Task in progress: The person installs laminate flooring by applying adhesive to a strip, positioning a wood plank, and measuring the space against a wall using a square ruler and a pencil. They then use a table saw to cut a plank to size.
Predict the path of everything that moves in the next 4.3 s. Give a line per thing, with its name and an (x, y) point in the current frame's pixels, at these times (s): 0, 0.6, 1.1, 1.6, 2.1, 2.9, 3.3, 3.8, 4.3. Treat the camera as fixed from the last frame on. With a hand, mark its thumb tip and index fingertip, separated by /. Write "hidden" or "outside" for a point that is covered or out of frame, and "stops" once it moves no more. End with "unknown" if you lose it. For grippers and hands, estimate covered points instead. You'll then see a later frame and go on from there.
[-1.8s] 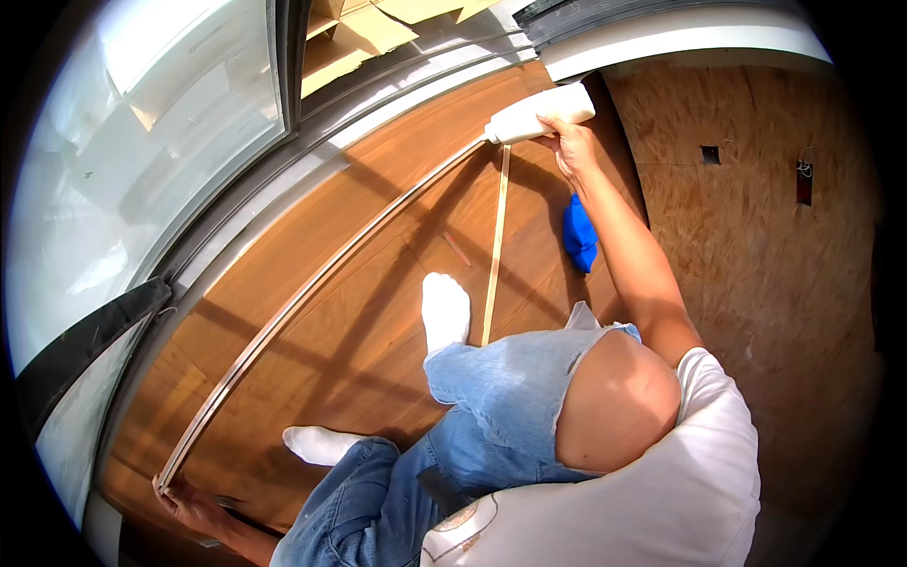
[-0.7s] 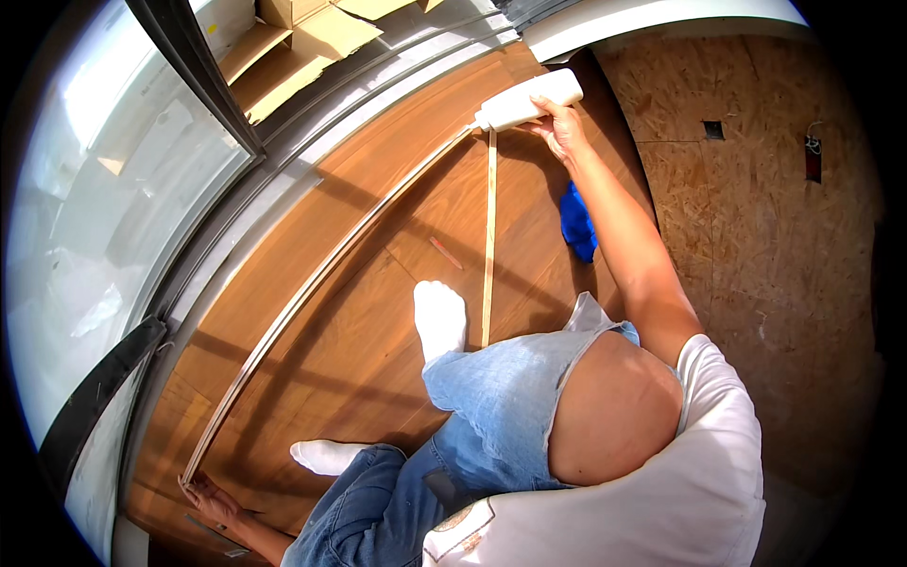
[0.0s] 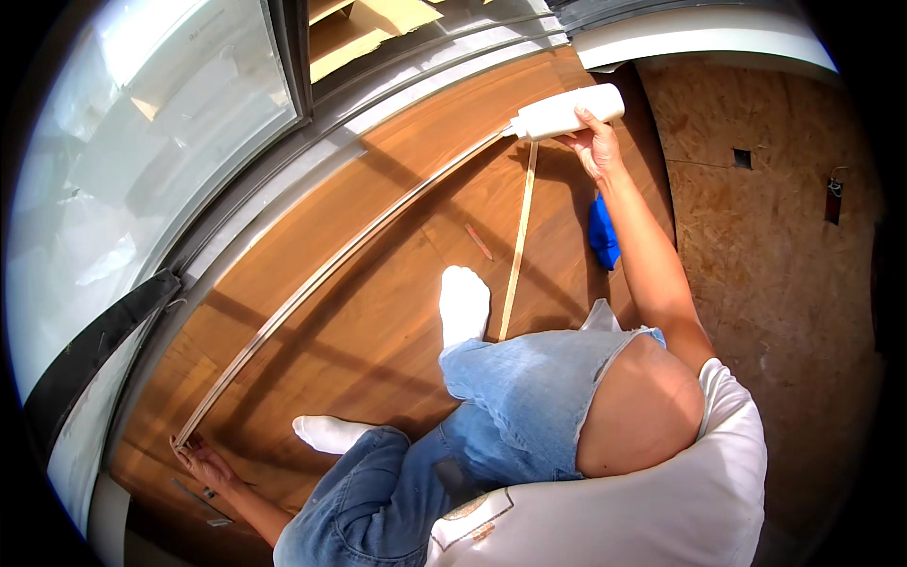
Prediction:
long narrow laminate strip: (317, 278) (310, 285) (309, 280) (319, 273) (308, 286) (206, 288) (213, 269) (201, 284) (213, 274)
white glue bottle: (570, 111) (539, 121) (591, 170) (600, 192) stops
left hand: (179, 449)/(172, 434) (171, 464)/(162, 448) (172, 456)/(162, 442) (167, 452)/(160, 432) (172, 430)/(177, 422) (122, 397)/(124, 393) (119, 410)/(118, 407) (112, 431)/(110, 428) (121, 411)/(119, 411)
right hand: (580, 106)/(569, 100) (551, 114)/(544, 106) (593, 158)/(560, 163) (590, 206)/(574, 200) (517, 98)/(522, 112) (455, 104)/(456, 109) (387, 124)/(388, 124) (366, 129)/(369, 128) (381, 128)/(382, 128)

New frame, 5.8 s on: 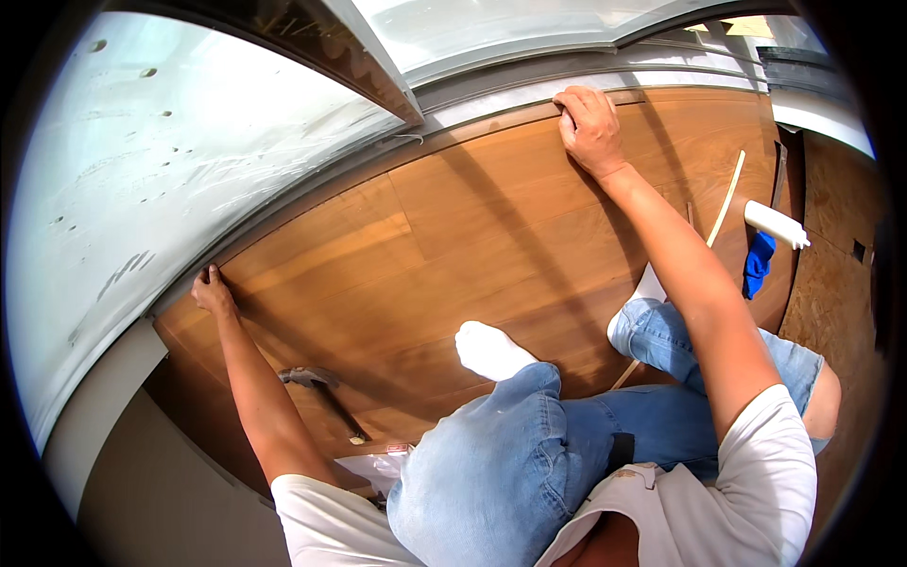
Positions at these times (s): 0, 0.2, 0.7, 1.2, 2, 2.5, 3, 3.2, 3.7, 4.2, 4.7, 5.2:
long narrow laminate strip: (390, 159) (388, 163) (414, 148) (437, 140) (383, 159) (405, 159) (414, 143) (416, 143) (421, 142) (426, 142) (432, 142) (422, 143)
flat metal pull bar: (778, 184) (778, 184) (778, 184) (778, 184) (757, 180) (780, 208) (820, 236) (735, 210) (629, 188) (610, 191) (604, 194) (613, 192)
left hand: (211, 264)/(204, 269) (214, 265)/(206, 270) (275, 221)/(263, 214) (337, 184)/(324, 177) (312, 203)/(296, 198) (320, 203)/(299, 196) (340, 178)/(327, 175) (340, 180)/(325, 177) (343, 177)/(329, 174) stops
right hand: (567, 110)/(559, 98) (570, 109)/(563, 101) (569, 108)/(562, 102) (573, 123)/(568, 112) (770, 212)/(779, 209) (777, 216)/(789, 214) (814, 259)/(827, 240) (737, 237)/(745, 187) (620, 199)/(633, 145) (600, 198)/(617, 147) (592, 199)/(612, 150) (603, 202)/(621, 153)

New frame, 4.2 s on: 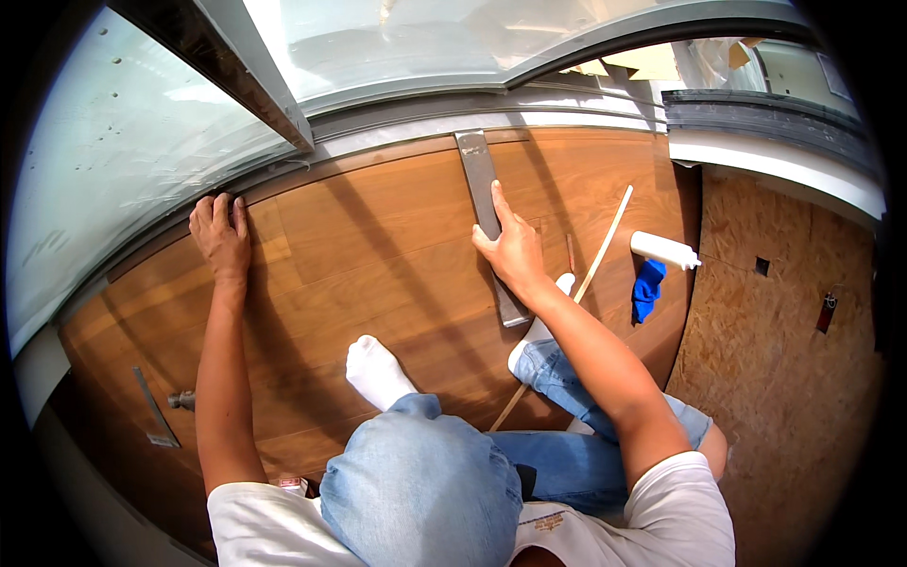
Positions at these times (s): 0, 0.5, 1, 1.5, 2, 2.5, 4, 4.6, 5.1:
long narrow laminate strip: (319, 170) (324, 170) (314, 171) (304, 175) (293, 181) (289, 182) (230, 201) (205, 218) (172, 244)
flat metal pull bar: (489, 224) (483, 226) (492, 225) (409, 246) (395, 248) (403, 245) (302, 285) (223, 332) (154, 379)
left hand: (239, 197)/(228, 195) (239, 197)/(229, 195) (242, 197)/(231, 194) (244, 195)/(234, 195) (246, 194)/(236, 194) (247, 195)/(238, 195) (175, 232)/(171, 225) (108, 288)/(99, 278) (87, 310)/(77, 300)
right hand: (478, 230)/(499, 182) (470, 231)/(493, 185) (480, 233)/(502, 187) (400, 258)/(417, 201) (386, 259)/(399, 204) (395, 258)/(402, 203) (296, 295)/(295, 231) (215, 342)/(216, 275) (159, 391)/(147, 320)

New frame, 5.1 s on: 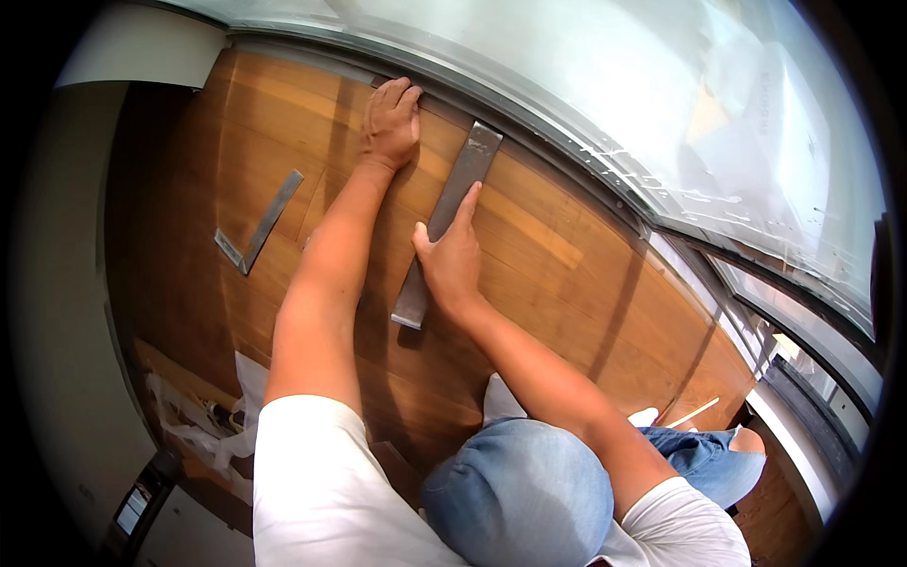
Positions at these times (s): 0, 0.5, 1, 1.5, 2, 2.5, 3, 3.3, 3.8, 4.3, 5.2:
long narrow laminate strip: (556, 180) (558, 177) (556, 172) (547, 168) (551, 169) (555, 175) (559, 177) (539, 159) (584, 207) stops
flat metal pull bar: (444, 220) (432, 223) (437, 225) (387, 201) (389, 200) (400, 194) (459, 245) (561, 314) (683, 387) (725, 399) (732, 452)
left hand: (414, 105)/(419, 88) (408, 104)/(414, 84) (408, 101)/(415, 80) (393, 99)/(404, 78) (389, 95)/(396, 77) (394, 98)/(405, 80) (393, 102)/(398, 82) (399, 105)/(385, 76) (576, 235)/(563, 183) (613, 269)/(620, 230) (618, 328)/(640, 315)
right hand: (420, 226)/(484, 187) (408, 248)/(413, 250) (414, 251)/(419, 251) (373, 233)/(378, 229) (370, 231)/(374, 222) (375, 228)/(380, 219) (456, 300)/(455, 289) (551, 336)/(560, 330) (668, 409)/(680, 399) (661, 398)/(661, 400) (648, 449)/(650, 454)

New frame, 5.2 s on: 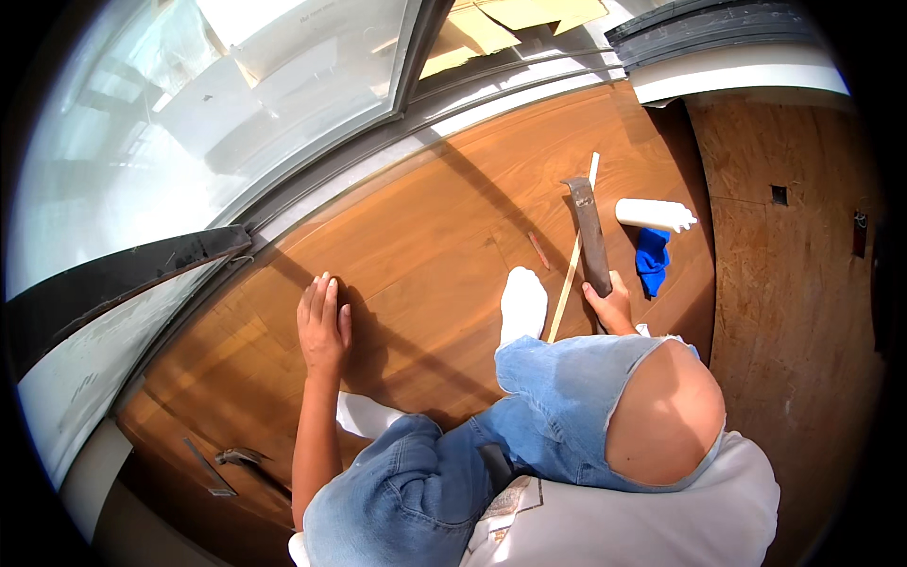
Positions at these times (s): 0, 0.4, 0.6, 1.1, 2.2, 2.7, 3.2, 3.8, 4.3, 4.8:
flat metal pull bar: (592, 248) (615, 261) (616, 262) (595, 237) stops
blue cloth: (652, 259) (652, 259) (652, 259) (652, 259) (332, 298) (411, 212) (535, 154) (334, 267) (200, 354) (172, 382)
left hand: (342, 307)/(333, 280) (341, 374)/(337, 353) (351, 389)/(348, 369) (370, 396)/(365, 376) (370, 394)/(361, 371) (364, 399)/(355, 377) (365, 397)/(357, 377) (402, 288)/(381, 246) (213, 338)/(191, 325) (172, 364)/(161, 360)
right hand: (583, 285)/(597, 281) (595, 297)/(606, 297) (595, 298)/(607, 298) (617, 280)/(629, 285) (343, 302)/(307, 287) (420, 194)/(389, 181) (543, 143)/(535, 126) (416, 246)/(404, 232) (469, 252)/(458, 239) (480, 276)/(471, 268)

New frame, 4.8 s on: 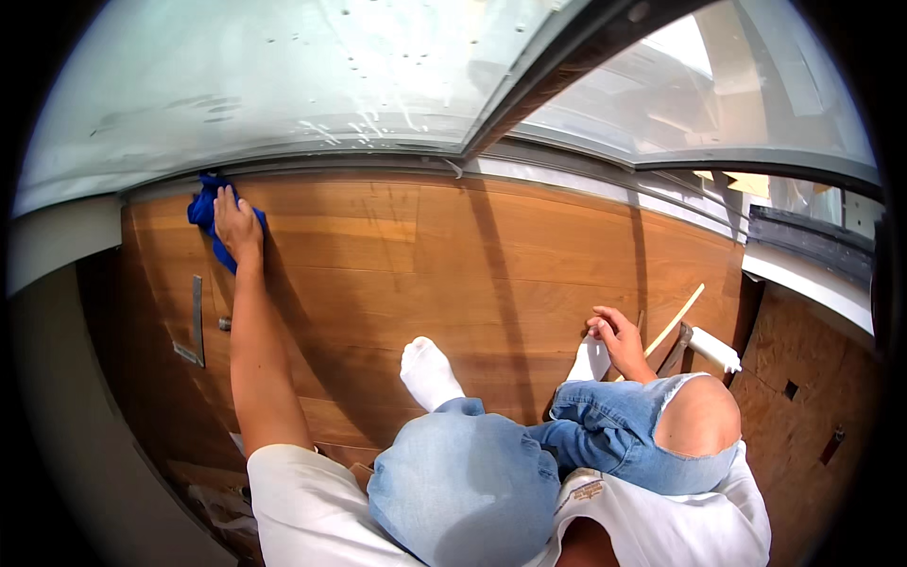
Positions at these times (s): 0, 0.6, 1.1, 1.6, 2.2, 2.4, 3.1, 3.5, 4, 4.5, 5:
blue cloth: (222, 220) (512, 257) (519, 268) (519, 268) (519, 268) (519, 268) hidden hidden hidden hidden hidden
wide brown laminate plank: hidden hidden hidden (336, 509) (336, 509) (336, 509) (340, 512) (351, 510) (359, 519) (354, 511) (354, 511)
left hand: (236, 202)/(224, 189) (515, 290)/(522, 264) (417, 353)/(417, 351) (448, 440)/(459, 424) (418, 414)/(420, 407) (405, 454)/(406, 444) (405, 456)/(410, 447) (423, 490)/(428, 479) (429, 513)/(434, 504) (469, 482)/(476, 479) (536, 454)/(542, 454)
right hand: (597, 320)/(590, 309) (622, 329)/(630, 321) (642, 304)/(641, 302) (542, 275)/(531, 259) (547, 228)/(544, 216) (568, 215)/(564, 205) (325, 255)/(315, 253) (265, 307)/(268, 301) (300, 399)/(299, 395) (317, 433)/(319, 433) (316, 442)/(319, 441)

